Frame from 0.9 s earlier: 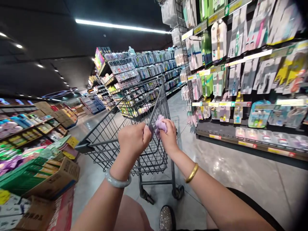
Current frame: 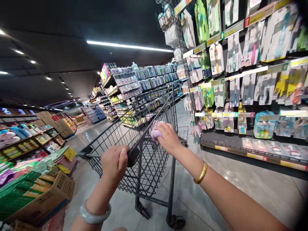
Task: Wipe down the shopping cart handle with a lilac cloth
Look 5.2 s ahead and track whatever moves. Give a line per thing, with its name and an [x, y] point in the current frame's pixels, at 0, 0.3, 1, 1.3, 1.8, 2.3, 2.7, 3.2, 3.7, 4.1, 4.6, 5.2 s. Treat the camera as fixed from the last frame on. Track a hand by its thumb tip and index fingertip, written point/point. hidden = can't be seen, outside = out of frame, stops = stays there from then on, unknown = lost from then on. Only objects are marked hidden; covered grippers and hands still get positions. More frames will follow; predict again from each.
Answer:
dark gray wire shopping cart: [140, 141] [140, 141] [139, 140] [137, 138] [136, 139] [137, 138] [136, 136] [134, 139] [133, 140] [131, 142] [136, 136] [135, 138]
lilac cloth: [156, 133] [141, 145] [148, 146] [145, 145] [153, 139] [144, 150] [147, 148] [153, 131] [141, 130] [150, 122] [153, 151] [142, 132]
left hand: [124, 148]/[128, 156] [134, 139]/[134, 143] [132, 141]/[134, 143] [132, 143]/[134, 144] [132, 142]/[133, 144] [130, 141]/[132, 143] [130, 138]/[129, 144] [131, 139]/[129, 147] [127, 142]/[126, 148] [125, 142]/[124, 146] [138, 133]/[136, 130] [124, 132]/[127, 138]
right hand: [159, 135]/[151, 129] [140, 158]/[132, 152] [155, 151]/[145, 145] [149, 152]/[142, 143] [158, 141]/[154, 133] [149, 159]/[140, 150] [152, 155]/[143, 147] [156, 137]/[152, 129] [146, 132]/[139, 131] [154, 127]/[147, 119] [159, 154]/[149, 148] [149, 139]/[140, 132]

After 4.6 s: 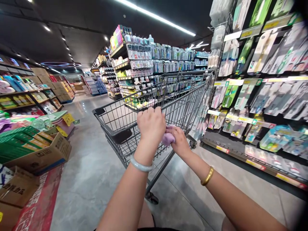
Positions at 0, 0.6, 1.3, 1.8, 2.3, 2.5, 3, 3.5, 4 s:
dark gray wire shopping cart: [159, 116] [159, 118] [160, 124] [159, 130] [163, 128] [163, 132] [168, 129] [180, 128] [180, 124]
lilac cloth: [168, 137] [166, 114] [162, 110] [161, 113] [194, 110] [198, 114] [218, 109] [238, 106] [198, 135]
left hand: [163, 113]/[159, 110] [151, 108]/[149, 116] [148, 108]/[150, 117] [151, 109]/[154, 108] [152, 110]/[153, 119] [152, 110]/[153, 121] [146, 108]/[147, 120] [182, 106]/[174, 115] [181, 107]/[174, 113]
right hand: [174, 141]/[165, 132] [170, 123]/[164, 113] [168, 111]/[162, 106] [165, 116]/[158, 110] [203, 109]/[194, 105] [202, 112]/[194, 108] [224, 109]/[215, 99] [240, 106]/[235, 94] [197, 136]/[190, 136]

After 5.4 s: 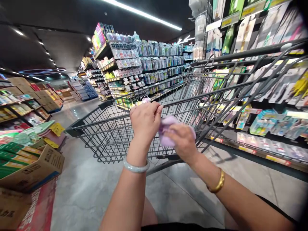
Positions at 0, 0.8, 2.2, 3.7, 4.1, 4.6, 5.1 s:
dark gray wire shopping cart: [166, 119] [171, 118] [190, 118] [178, 120] [178, 118] [172, 120] [166, 117]
lilac cloth: [171, 132] [171, 147] [208, 126] [207, 126] [198, 133] [179, 153] [193, 140]
left hand: [162, 106]/[159, 109] [162, 105]/[158, 107] [188, 111]/[176, 95] [189, 99]/[182, 106] [177, 96]/[172, 111] [165, 97]/[161, 113] [197, 99]/[192, 103]
right hand: [170, 136]/[163, 134] [171, 150]/[170, 152] [209, 127]/[204, 126] [201, 132]/[199, 129] [197, 139]/[194, 137] [183, 156]/[182, 156] [195, 142]/[193, 141]

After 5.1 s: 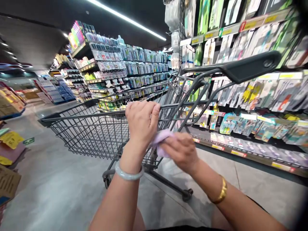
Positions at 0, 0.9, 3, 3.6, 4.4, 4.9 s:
dark gray wire shopping cart: [135, 122] [132, 127] [153, 113] [147, 119] [120, 117] hidden
lilac cloth: [163, 142] [180, 124] [154, 141] [168, 118] [135, 97] [115, 133]
left hand: [161, 105]/[160, 108] [162, 106]/[156, 115] [163, 114]/[144, 85] [152, 122]/[126, 100] [99, 135]/[77, 113] unknown
right hand: [164, 144]/[163, 143] [177, 136]/[175, 130] [145, 139]/[147, 127] [167, 120]/[168, 98] [128, 92]/[119, 89] [124, 119]/[107, 128]

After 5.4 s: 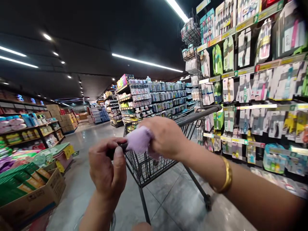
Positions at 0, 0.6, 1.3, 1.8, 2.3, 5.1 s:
dark gray wire shopping cart: [154, 154] [155, 152] [155, 146] [153, 145] [147, 148] hidden
lilac cloth: [141, 141] [161, 133] [194, 124] [197, 126] [189, 136] [154, 150]
left hand: [119, 151]/[115, 147] [103, 145]/[107, 142] [153, 129]/[142, 136] [128, 131]/[123, 140] [164, 121]/[158, 124] unknown
right hand: [148, 136]/[141, 131] [149, 126]/[155, 126] [182, 111]/[188, 117] [183, 113]/[189, 118] [164, 123]/[170, 123] [150, 133]/[152, 138]

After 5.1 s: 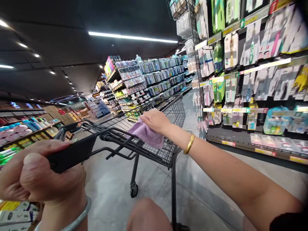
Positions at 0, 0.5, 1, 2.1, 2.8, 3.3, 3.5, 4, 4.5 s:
dark gray wire shopping cart: hidden hidden [153, 134] [157, 136] [157, 141] [162, 140] [166, 137] [168, 136] [166, 134]
lilac cloth: [147, 134] [142, 135] [153, 128] [157, 130] [188, 123] [212, 113] [183, 121] [194, 119] [220, 115]
right hand: [139, 117]/[144, 121] [136, 120]/[142, 120] [154, 126]/[154, 116] [153, 127]/[153, 119] [190, 120]/[186, 113] [217, 113]/[211, 102] [188, 126]/[180, 123] [195, 123]/[191, 114] [216, 112]/[222, 106]

